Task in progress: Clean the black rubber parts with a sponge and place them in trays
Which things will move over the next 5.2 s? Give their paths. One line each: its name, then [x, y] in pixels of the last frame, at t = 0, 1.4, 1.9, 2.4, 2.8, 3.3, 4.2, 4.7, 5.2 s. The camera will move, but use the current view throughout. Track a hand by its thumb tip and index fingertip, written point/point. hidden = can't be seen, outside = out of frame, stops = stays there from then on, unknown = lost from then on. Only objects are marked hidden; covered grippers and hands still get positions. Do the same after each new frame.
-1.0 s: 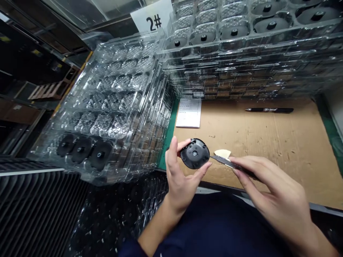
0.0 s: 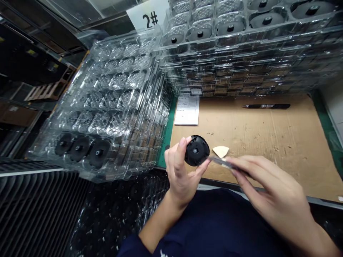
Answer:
black round rubber part: [196, 151] [57, 154] [18, 151] outside hidden hidden hidden hidden hidden
black round rubber part: hidden hidden hidden hidden hidden hidden [232, 164] [184, 145] [187, 143]
cream wedge sponge: [221, 151] [221, 151] [221, 151] [228, 149] [236, 146] [238, 146] [238, 146] [232, 147] [198, 150]
silver and black utility knife: [230, 166] hidden hidden [288, 153] stops
left hand: [206, 162]/[182, 144] [46, 164]/[58, 157] [15, 143]/outside [175, 172]/[186, 170] [215, 157]/[226, 147] [202, 142]/[208, 136] [230, 177]/[229, 155] [182, 155]/[185, 147] [190, 155]/[186, 146]

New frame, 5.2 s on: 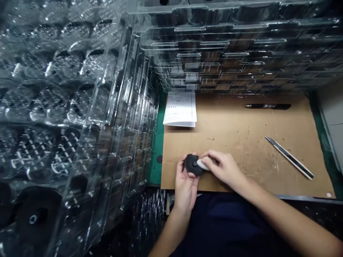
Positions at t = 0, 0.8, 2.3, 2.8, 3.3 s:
black round rubber part: [193, 165] [195, 164] [244, 175] hidden hidden
cream wedge sponge: [203, 165] [203, 167] [237, 184] [253, 186] [233, 191]
left hand: [193, 172]/[186, 159] [194, 171]/[187, 158] [238, 203]/[223, 166] unknown
right hand: [203, 166]/[199, 167] [204, 167]/[198, 167] [251, 205]/[236, 192] [254, 196]/[233, 195] [251, 182]/[230, 177]

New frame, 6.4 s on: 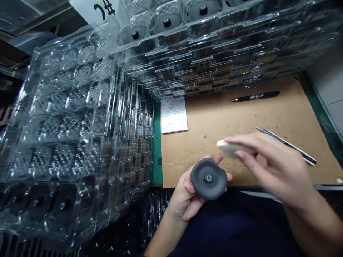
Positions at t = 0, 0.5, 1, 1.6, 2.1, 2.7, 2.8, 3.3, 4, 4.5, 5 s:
black round rubber part: [208, 178] [205, 180] [195, 168] [199, 166] [199, 164] [198, 171] [199, 172] [202, 171] [203, 170] [202, 167] [199, 153]
cream wedge sponge: [229, 148] [208, 165] [182, 187] [218, 146] [189, 177] [235, 164] [239, 165] [237, 162] [209, 164] [229, 149] [185, 160]
left hand: [192, 182]/[211, 160] [199, 179]/[207, 172] [191, 171]/[200, 161] [191, 174]/[195, 150] [203, 175]/[197, 152] [186, 185]/[192, 152] [187, 183]/[195, 152] [190, 183]/[196, 152] [203, 178]/[195, 151] [192, 177]/[196, 150] [201, 170]/[195, 151]
right hand: [232, 159]/[220, 148] [208, 174]/[192, 177] [198, 183]/[187, 180] [219, 152]/[211, 143] [208, 186]/[192, 176] [241, 169]/[231, 157] [244, 167]/[236, 156] [242, 167]/[235, 153] [223, 171]/[207, 164] [232, 153]/[226, 144] [207, 182]/[191, 172]

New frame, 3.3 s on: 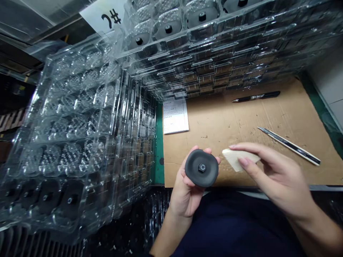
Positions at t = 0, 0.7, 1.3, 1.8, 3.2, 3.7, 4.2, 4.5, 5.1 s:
black round rubber part: [202, 168] [203, 168] [202, 165] [199, 151] [201, 170] [198, 176] [201, 172] [206, 179] [205, 167]
cream wedge sponge: [236, 158] [208, 160] [230, 148] [184, 157] [185, 190] [220, 152] [189, 190] [238, 152] [216, 157]
left hand: [190, 179]/[196, 150] [203, 175]/[196, 150] [192, 173]/[196, 149] [201, 168]/[195, 150] [193, 182]/[200, 164] [188, 188]/[193, 159] [205, 185]/[195, 158] [195, 190]/[199, 159] [207, 179]/[189, 153]
right hand: [241, 165]/[234, 151] [222, 168]/[207, 160] [233, 152]/[226, 143] [206, 178]/[191, 168] [204, 185]/[189, 183] [224, 159]/[216, 150] [210, 198]/[191, 191] [240, 154]/[232, 146] [230, 162]/[224, 150]

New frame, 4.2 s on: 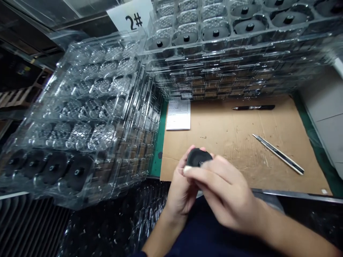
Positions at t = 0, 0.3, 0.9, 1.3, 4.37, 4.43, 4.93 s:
cream wedge sponge: [188, 171] [233, 148] [211, 151] stops
left hand: [202, 169]/[195, 149] [193, 172]/[198, 149] [203, 169]/[190, 144] [215, 176]/[198, 147] unknown
right hand: [205, 179]/[190, 171] [235, 151]/[228, 144] [225, 160]/[221, 149] [222, 169]/[214, 158] [264, 87]/[255, 90] [323, 34]/[299, 46] unknown

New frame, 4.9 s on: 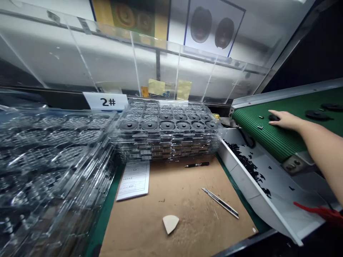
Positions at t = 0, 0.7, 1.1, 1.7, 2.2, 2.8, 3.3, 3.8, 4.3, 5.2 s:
black round rubber part: [274, 117] [211, 242] outside [139, 245] [140, 246] [142, 244] [155, 230] [167, 240] [164, 239] [161, 237]
cream wedge sponge: [170, 223] [170, 223] [170, 223] [156, 228] [143, 245] [149, 237] [147, 238] [174, 222] [171, 231] [165, 251]
right hand: [270, 119]/[271, 111] outside/[197, 233] [189, 243]/[182, 240] [161, 233]/[156, 228] [151, 245]/[145, 246] [153, 236]/[147, 238] [158, 245]/[148, 236] [178, 242]/[167, 235] [168, 235]/[157, 235] [164, 256]/[151, 254]

